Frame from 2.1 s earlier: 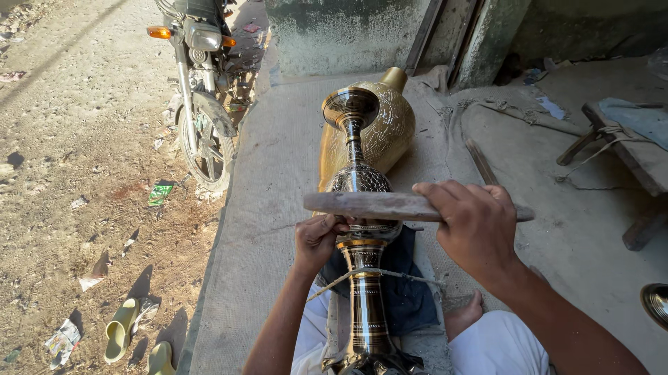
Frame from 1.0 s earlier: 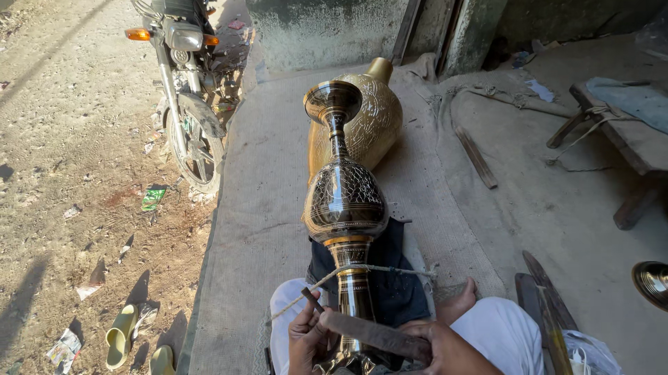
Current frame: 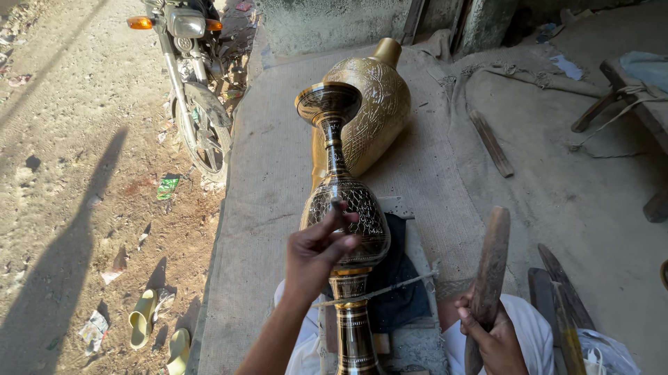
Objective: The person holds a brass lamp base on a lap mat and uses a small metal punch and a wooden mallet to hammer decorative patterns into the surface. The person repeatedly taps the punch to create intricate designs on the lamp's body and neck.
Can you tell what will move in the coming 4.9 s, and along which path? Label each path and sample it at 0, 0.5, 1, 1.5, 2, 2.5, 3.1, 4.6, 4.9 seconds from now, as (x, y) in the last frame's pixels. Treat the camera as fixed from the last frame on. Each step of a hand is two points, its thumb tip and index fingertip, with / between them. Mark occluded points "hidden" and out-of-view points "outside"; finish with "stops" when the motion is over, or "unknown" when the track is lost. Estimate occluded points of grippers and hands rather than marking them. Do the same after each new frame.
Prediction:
flat wooden mallet stick: (487, 286) (450, 233) (445, 217) (451, 196) (462, 178) (444, 210) (461, 168) (441, 183) (451, 175)
small metal punch: (340, 214) (380, 209) (378, 211) (377, 212) (378, 211) (382, 210) (375, 211) (368, 211) (364, 214)
left hand: (351, 239)/(342, 203) (373, 230)/(386, 198) (370, 232)/(385, 199) (363, 234)/(380, 205) (364, 232)/(379, 201) (362, 235)/(383, 200) (361, 231)/(378, 199) (351, 230)/(369, 203) (351, 232)/(368, 203)
right hand: (460, 309)/(466, 294) (454, 269)/(463, 251) (469, 240)/(462, 209) (463, 234)/(462, 207) (465, 233)/(459, 207) (464, 229)/(468, 198) (465, 227)/(461, 198) (460, 225)/(457, 193) (459, 226)/(452, 198)

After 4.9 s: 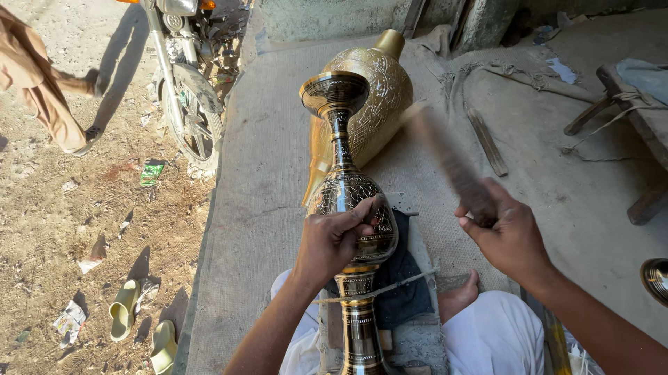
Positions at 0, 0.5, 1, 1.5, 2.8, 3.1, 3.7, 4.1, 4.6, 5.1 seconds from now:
flat wooden mallet stick: (459, 173) (439, 204) (440, 202) (432, 190) (423, 182) (424, 195) (427, 158) (415, 178) (416, 165) (410, 149)
small metal punch: (373, 208) (368, 209) (366, 208) (365, 206) (350, 208) (352, 212) (355, 209) (352, 209) (345, 209) (338, 209)
left hand: (358, 226)/(378, 197) (361, 225)/(375, 203) (356, 221)/(370, 198) (356, 218)/(369, 202) (348, 220)/(357, 205) (348, 222)/(359, 203) (349, 221)/(359, 204) (347, 218)/(357, 206) (344, 222)/(352, 210) (340, 227)/(346, 202)
right hand: (464, 223)/(459, 195) (463, 217)/(461, 188) (466, 222)/(454, 193) (464, 218)/(454, 188) (442, 211)/(440, 193) (451, 210)/(436, 178) (442, 212)/(431, 184) (442, 202)/(433, 178) (437, 199)/(433, 171) (438, 195)/(432, 160)

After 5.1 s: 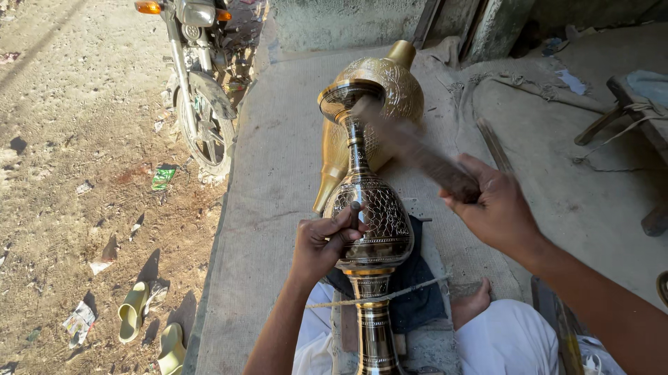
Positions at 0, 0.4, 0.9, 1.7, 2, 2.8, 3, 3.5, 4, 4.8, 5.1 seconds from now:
flat wooden mallet stick: (426, 156) (429, 189) (424, 187) (414, 154) (417, 188) (404, 181) (410, 183) (397, 174) (392, 155) (429, 333) outside
small metal punch: (354, 214) (354, 213) (352, 215) (349, 213) (343, 216) (338, 219) (336, 218) (335, 218) (333, 218) (319, 312) (327, 313)
left hand: (355, 232)/(362, 207) (356, 227)/(363, 211) (354, 229)/(359, 211) (351, 226)/(358, 218) (349, 231)/(350, 207) (345, 232)/(344, 213) (344, 232)/(344, 213) (344, 233)/(342, 212) (342, 233)/(341, 219) (335, 324)/(325, 296) (340, 318)/(328, 290)
right hand: (453, 201)/(447, 166) (455, 201)/(439, 174) (453, 202)/(434, 177) (444, 194)/(428, 163) (441, 196)/(427, 167) (433, 192)/(411, 169) (438, 190)/(414, 169) (433, 189)/(410, 168) (440, 188)/(412, 163) outside/(429, 345) outside/(403, 374)

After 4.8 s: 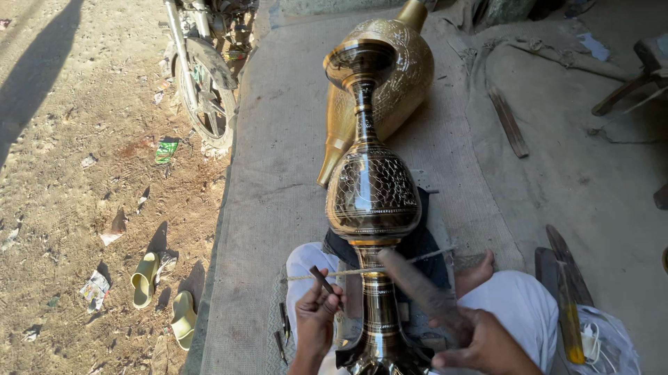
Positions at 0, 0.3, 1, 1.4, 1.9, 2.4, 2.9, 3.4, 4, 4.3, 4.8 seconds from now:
flat wooden mallet stick: (432, 302) (387, 347) (419, 325) (475, 272) (458, 227) (509, 235) (473, 247) (486, 237) (479, 233) (508, 225) (474, 233)
small metal punch: (324, 281) (331, 283) (328, 263) (411, 197) (412, 209) (408, 216) (401, 218) (412, 216) (406, 212) (410, 213) (392, 210)
left hand: (340, 293)/(329, 266) (344, 287)/(332, 261) (337, 284)/(332, 255) (400, 218)/(418, 184) (391, 226)/(424, 198) (382, 235)/(418, 204) (392, 231)/(416, 212) (384, 231)/(415, 204) (374, 227)/(411, 201) stops
right hand: (434, 359)/(431, 313) outside/(406, 341) (433, 361)/(414, 323) (450, 300)/(468, 262) (460, 260)/(477, 236) (481, 257)/(496, 248) (500, 272)/(502, 244) (501, 265)/(511, 231) (502, 260)/(504, 229) (491, 246)/(506, 230) (501, 263)/(500, 225)

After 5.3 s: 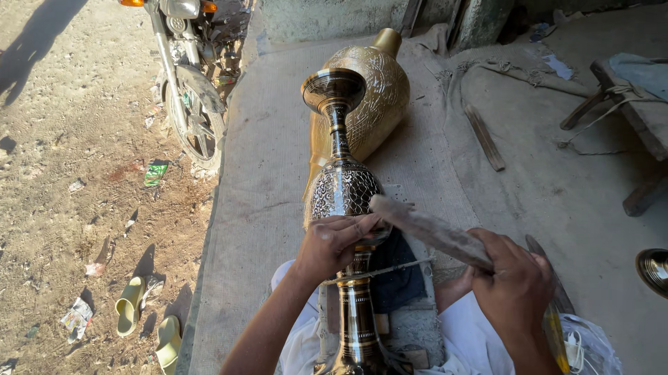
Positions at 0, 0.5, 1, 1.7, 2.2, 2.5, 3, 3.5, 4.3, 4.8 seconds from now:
flat wooden mallet stick: (449, 240) (459, 227) (470, 223) (443, 229) (443, 236) (431, 228) (445, 213) (427, 221) (412, 222) (424, 203)
small metal punch: (375, 224) (378, 220) (379, 221) (370, 223) (364, 226) (361, 228) (360, 225) (354, 225) (351, 223) (349, 222)
left hand: (349, 238)/(380, 211) (351, 232)/(380, 212) (349, 234)/(376, 214) (346, 231)/(371, 214) (349, 236)/(362, 224) (342, 235)/(360, 221) (341, 236)/(358, 218) (345, 234)/(355, 220) (340, 235)/(344, 234) (336, 231)/(348, 216)
right hand: (476, 264)/(473, 234) (478, 253)/(480, 223) (469, 242)/(484, 215) (474, 249)/(465, 215) (473, 247)/(457, 218) (465, 241)/(450, 209) (461, 230)/(458, 199) (461, 231)/(445, 203) (454, 235)/(431, 203) (450, 213)/(437, 185)

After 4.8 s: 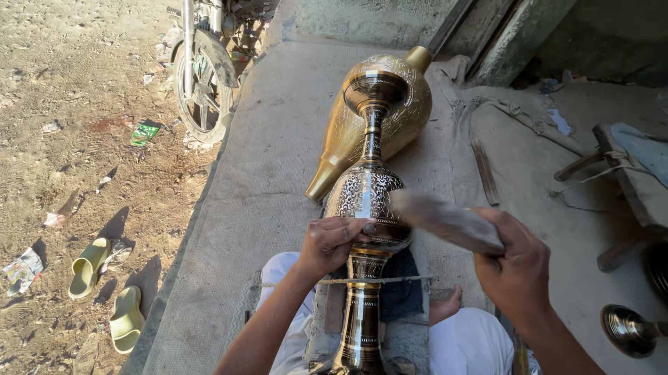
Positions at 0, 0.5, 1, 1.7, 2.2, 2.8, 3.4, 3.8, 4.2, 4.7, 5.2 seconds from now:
flat wooden mallet stick: (459, 225) (451, 225) (446, 238) (446, 236) (440, 232) (435, 243) (447, 344) (437, 357) stops
small metal punch: (367, 227) (361, 229) hidden hidden hidden hidden (297, 296) (300, 298) (301, 296) (299, 307) (294, 312)
left hand: (350, 234)/(369, 221) (354, 234)/(366, 222) (348, 237)/(358, 233) (341, 232)/(351, 235) (338, 237)/(351, 232) (332, 235)/(345, 228) (312, 306)/(304, 279) (315, 305)/(307, 279) (314, 305)/(308, 278) (312, 321)/(307, 291) (309, 324)/(304, 293)
right hand: (475, 239)/(472, 210) (475, 240)/(466, 209) (476, 247)/(457, 216) (461, 247)/(445, 214) (454, 239)/(436, 207) (454, 245)/(453, 219) (422, 348)/(426, 348) (357, 354)/(353, 332) (338, 351)/(336, 318) (351, 348)/(336, 315) (340, 345)/(336, 304)

